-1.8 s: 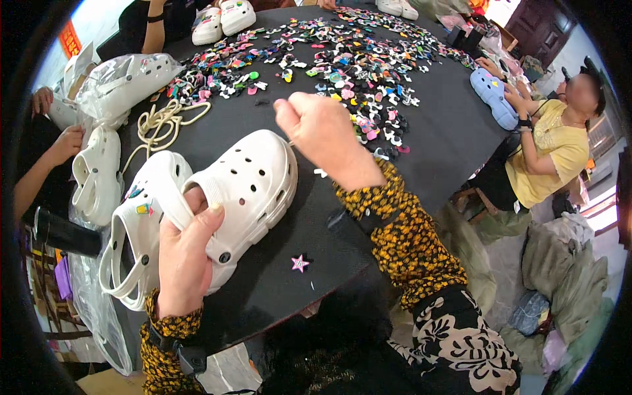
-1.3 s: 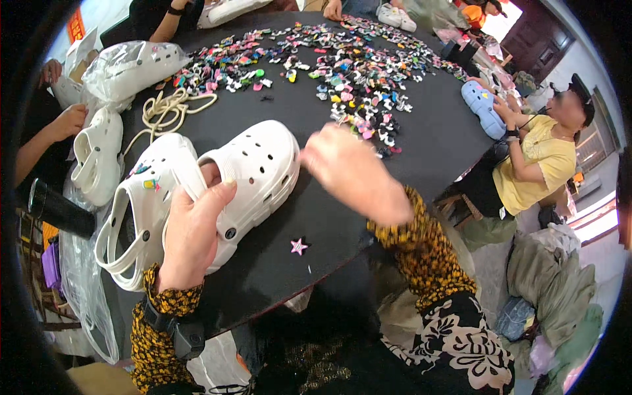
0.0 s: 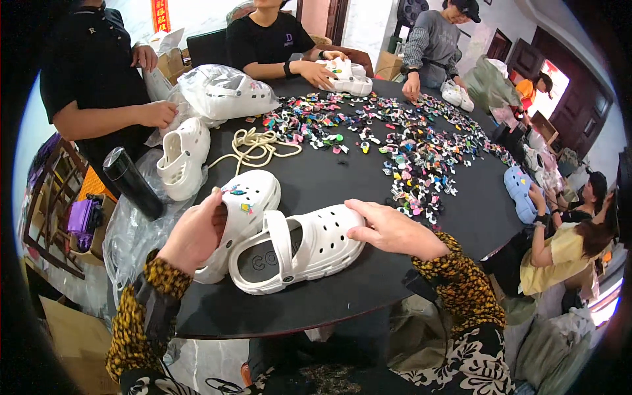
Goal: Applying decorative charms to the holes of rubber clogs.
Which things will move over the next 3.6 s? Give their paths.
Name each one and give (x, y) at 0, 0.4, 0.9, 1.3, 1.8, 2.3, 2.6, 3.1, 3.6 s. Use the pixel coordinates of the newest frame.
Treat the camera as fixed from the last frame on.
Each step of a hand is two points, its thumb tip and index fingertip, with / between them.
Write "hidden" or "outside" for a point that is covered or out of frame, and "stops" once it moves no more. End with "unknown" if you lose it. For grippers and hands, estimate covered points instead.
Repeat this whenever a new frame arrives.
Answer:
white rubber clog: (301, 247) (331, 240) stops
white clog with yellow cup charm: (237, 217) (259, 170) (313, 150) (361, 149) (373, 145) (354, 144) (300, 165) (294, 165) (295, 167)
small dark blue charm: hidden (352, 139) (352, 139) (352, 139) (352, 139) (352, 139) (352, 139) (354, 155) (353, 158)
left hand: (218, 193)/(233, 198) (258, 178)/(270, 173) (348, 168)/(353, 174) (404, 165)/(394, 175) (410, 172)/(403, 171) (368, 154)/(366, 153) (333, 176)/(340, 170) (343, 190)/(338, 189) (343, 193)/(340, 192)
right hand: (352, 234)/(353, 207) (364, 188)/(359, 176) (358, 159)/(366, 153) (395, 159)/(404, 161) (392, 157)/(389, 144) (393, 160)/(400, 156) (378, 143)/(376, 149) (346, 146)/(363, 151) (347, 150)/(362, 153)

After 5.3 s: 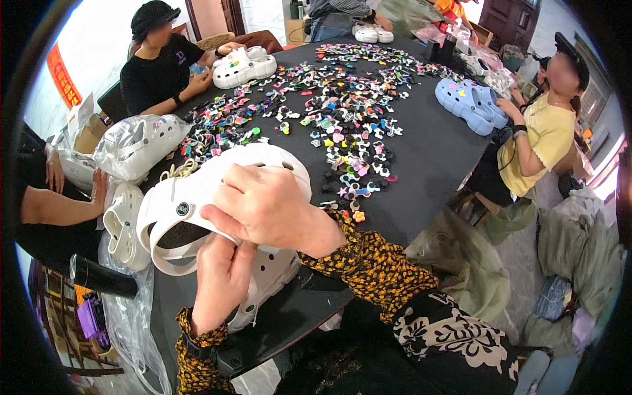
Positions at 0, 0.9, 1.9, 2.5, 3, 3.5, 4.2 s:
white clog with yellow cup charm: (209, 196) (216, 193) (203, 205) (196, 210) (176, 228) (176, 234) (202, 227)
left hand: (248, 240)/(243, 243) (250, 238)/(245, 242) (237, 240)/(238, 248) (226, 236)/(231, 247) (210, 240)/(214, 245) (194, 240)/(201, 240) (180, 225)/(192, 216)
right hand: (207, 214)/(226, 205) (212, 207)/(237, 207) (206, 215)/(225, 214) (202, 203)/(222, 208) (174, 224)/(190, 213) (169, 232)/(185, 231) (256, 162)/(270, 174)

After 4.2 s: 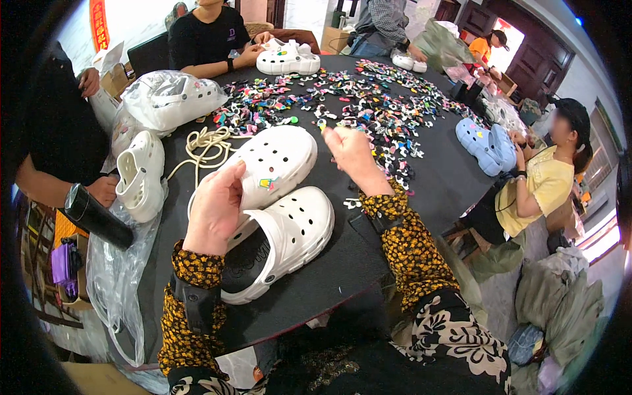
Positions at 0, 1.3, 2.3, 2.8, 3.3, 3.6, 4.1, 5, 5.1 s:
white clog with yellow cup charm: (259, 173) (249, 159) (238, 173) (265, 177) (280, 169) (283, 163) (281, 165) (250, 172) (251, 174)
pink and blue bow charm: hidden (337, 176) (337, 176) (337, 176) (337, 176) (338, 169) (338, 154) (275, 158) (276, 159)
left hand: (238, 164)/(249, 160) (226, 165)/(229, 162) (219, 167)/(225, 163) (249, 173)/(250, 180) (265, 165)/(265, 175) (267, 158)/(266, 177) (267, 165)/(265, 176) (249, 179)/(256, 172) (249, 178)/(257, 172)
right hand: (322, 132)/(327, 147) (259, 190)/(252, 176) (255, 180)/(247, 168) (359, 129)/(354, 122) (352, 153)/(349, 151) (350, 177)/(352, 171) (346, 154)/(343, 153) (289, 155)/(285, 152) (289, 160)/(286, 156)

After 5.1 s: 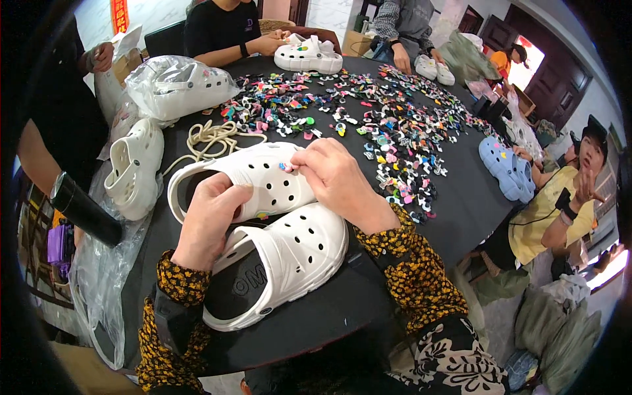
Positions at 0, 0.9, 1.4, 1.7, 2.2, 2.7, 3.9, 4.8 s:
pink and blue bow charm: (286, 166) (286, 166) (286, 167) (284, 169) (287, 168) (284, 170) (281, 163) (267, 149)
left hand: (249, 188)/(261, 180) (253, 194)/(265, 183) (258, 193)/(265, 192) (258, 193)/(264, 195) (259, 196)/(266, 187) (257, 198)/(264, 191) (258, 192)/(266, 191) (256, 171)/(258, 183)
right hand: (303, 169)/(300, 163) (295, 172)/(293, 167) (295, 176)/(294, 170) (295, 179)/(290, 170) (298, 177)/(296, 169) (295, 180)/(287, 171) (306, 179)/(289, 167) (393, 130)/(386, 120)

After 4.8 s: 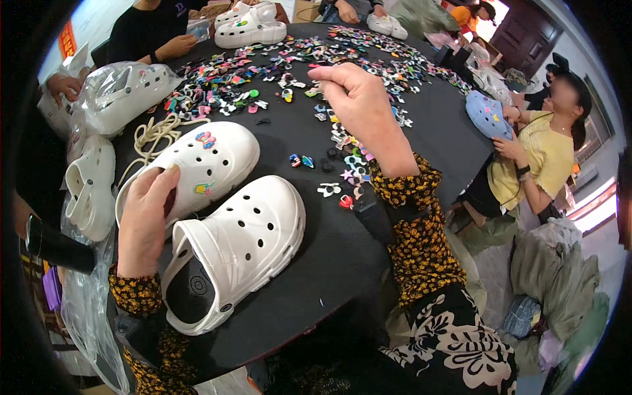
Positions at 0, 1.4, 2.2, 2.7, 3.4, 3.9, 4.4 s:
white rubber clog: (237, 247) (236, 228) (233, 235) (223, 242) (223, 244) stops
red charm: (346, 201) (362, 198) (323, 220) (240, 211) (229, 208) (221, 214) (225, 216)
left hand: (173, 168)/(182, 180) (224, 240)/(218, 223) (213, 254)/(218, 237) (203, 260)/(211, 246) (203, 263)/(208, 245) (204, 265)/(208, 257) (202, 267)/(207, 257)
right hand: (325, 84)/(315, 74) (367, 196)/(366, 185) (334, 218)/(326, 204) (246, 214)/(241, 204) (246, 204)/(241, 199) (242, 209)/(238, 205) (244, 213)/(240, 209)

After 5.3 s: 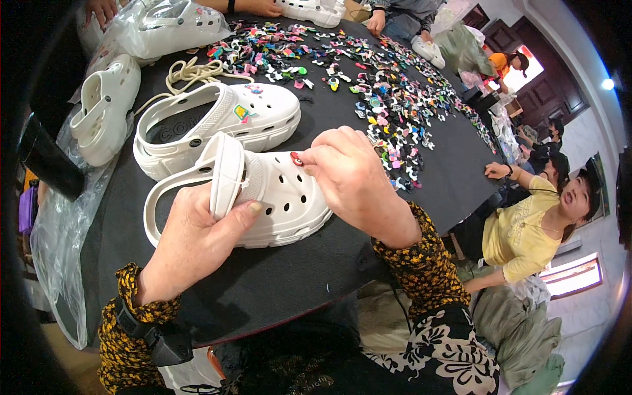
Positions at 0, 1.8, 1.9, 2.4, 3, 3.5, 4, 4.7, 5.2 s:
white rubber clog: (252, 196) (299, 181) (299, 180) (300, 178) (309, 177) (308, 183) (301, 189) (333, 193) (308, 194)
red charm: (297, 159) (325, 152) (326, 153) (343, 140) (339, 147) stops
yellow flower charm: (392, 198) (392, 198) (392, 198) (392, 198) (392, 198) (392, 198) (390, 200) (355, 196) (320, 192)
left hand: (256, 209)/(263, 197) (282, 209)/(280, 209) (285, 206)/(282, 207) (278, 190)/(268, 170) (288, 182)/(274, 172) (277, 191)/(267, 189) (273, 196)/(272, 193) (335, 187)/(335, 189) (313, 197)/(323, 189)
right hand: (314, 167)/(308, 158) (342, 151)/(328, 134) (345, 154)/(329, 141) (359, 151)/(368, 146) (371, 141)/(381, 138) (426, 162)/(425, 159) (401, 208)/(403, 202) (378, 199)/(385, 189) (332, 210)/(341, 199)

